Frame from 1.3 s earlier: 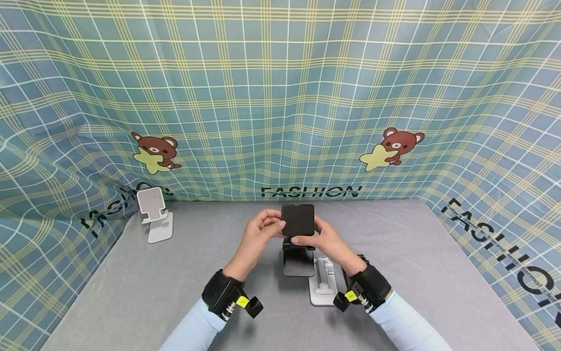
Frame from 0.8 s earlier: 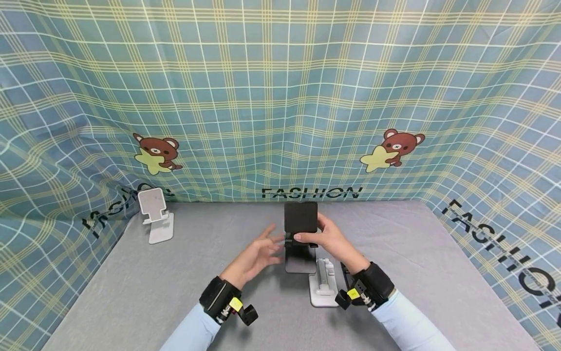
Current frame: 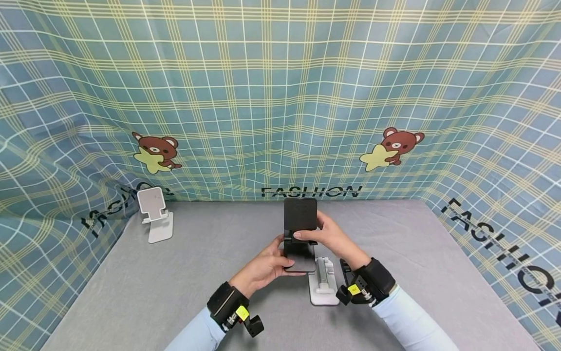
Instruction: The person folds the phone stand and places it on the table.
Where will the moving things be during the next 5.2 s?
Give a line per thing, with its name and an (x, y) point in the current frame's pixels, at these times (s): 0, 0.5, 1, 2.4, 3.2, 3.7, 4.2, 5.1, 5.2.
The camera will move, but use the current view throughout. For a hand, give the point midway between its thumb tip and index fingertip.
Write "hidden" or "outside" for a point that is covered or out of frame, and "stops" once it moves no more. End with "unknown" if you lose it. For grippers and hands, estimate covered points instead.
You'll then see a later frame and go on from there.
black folding phone stand: (300, 237) (301, 237) (300, 238) (299, 240) (297, 242) (293, 249) (291, 242) stops
left hand: (293, 249) (294, 249) (294, 250) (293, 249) (291, 250) (288, 248) (287, 243) stops
right hand: (298, 224) (294, 224) (294, 229) (294, 197) (289, 218) (288, 232) (290, 252) (302, 223) (307, 225)

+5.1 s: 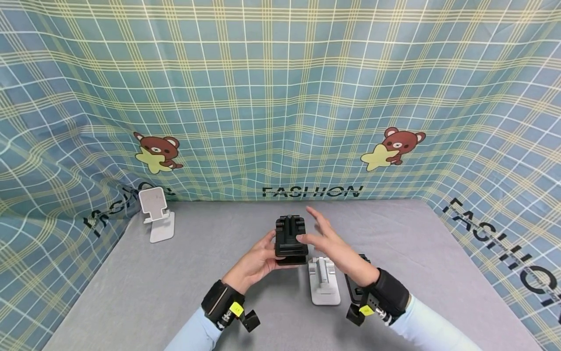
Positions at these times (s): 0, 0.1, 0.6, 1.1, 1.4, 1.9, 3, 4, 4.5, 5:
black folding phone stand: (291, 241) (291, 241) (292, 242) (292, 243) (290, 246) (285, 261) (287, 281) stops
left hand: (286, 241) (286, 241) (282, 238) (285, 238) (284, 242) (278, 259) (278, 280) (140, 201) (153, 213) (155, 217)
right hand: (303, 223) (308, 225) (307, 233) (305, 235) (302, 239) (296, 257) (296, 270) stops

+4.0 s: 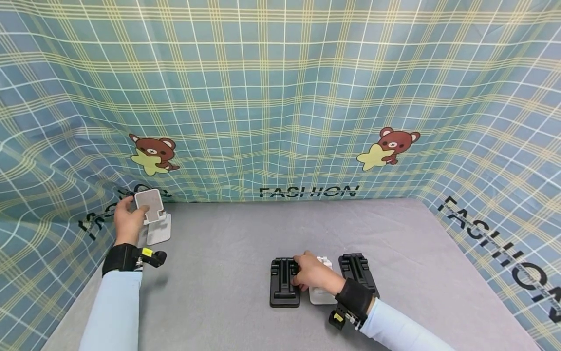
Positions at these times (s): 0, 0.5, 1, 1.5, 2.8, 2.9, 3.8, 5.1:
white folding phone stand: (153, 216) (154, 216) (155, 222) (178, 204) (289, 238) stops
left hand: (136, 203) (149, 214) (151, 219) (172, 200) (285, 231) (285, 231) (287, 247) (287, 250)
right hand: (293, 272) (294, 273) (294, 273) (290, 253) (288, 223) (288, 223) (290, 217) (285, 229)

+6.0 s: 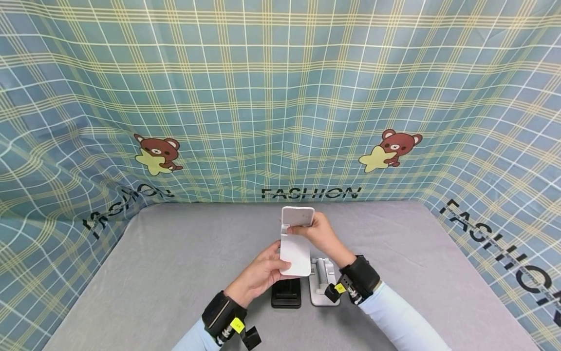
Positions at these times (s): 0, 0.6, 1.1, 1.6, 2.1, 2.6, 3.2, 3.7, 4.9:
white folding phone stand: (296, 241) (294, 240) (292, 240) (290, 244) (284, 239) (284, 239) (284, 238) (285, 239) (278, 242)
left hand: (293, 252) (290, 251) (289, 251) (288, 251) (284, 242) (278, 240) (281, 239) (276, 234) (273, 238)
right hand: (289, 224) (288, 207) (285, 215) (285, 220) (280, 243) (274, 255) (295, 225) (297, 231) (289, 234)

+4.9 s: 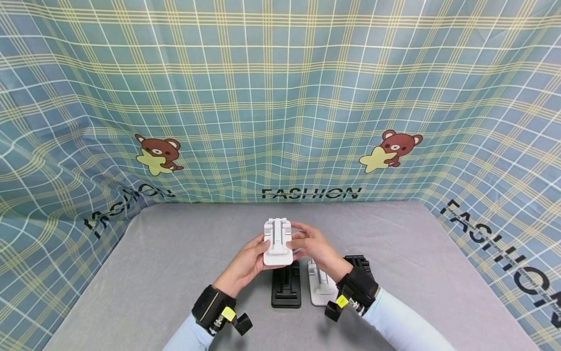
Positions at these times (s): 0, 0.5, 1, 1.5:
white folding phone stand: (278, 242) (260, 256) (246, 275) (246, 282)
left hand: (273, 238) (255, 253) (240, 275) (237, 271)
right hand: (289, 234) (270, 246) (254, 266) (253, 272)

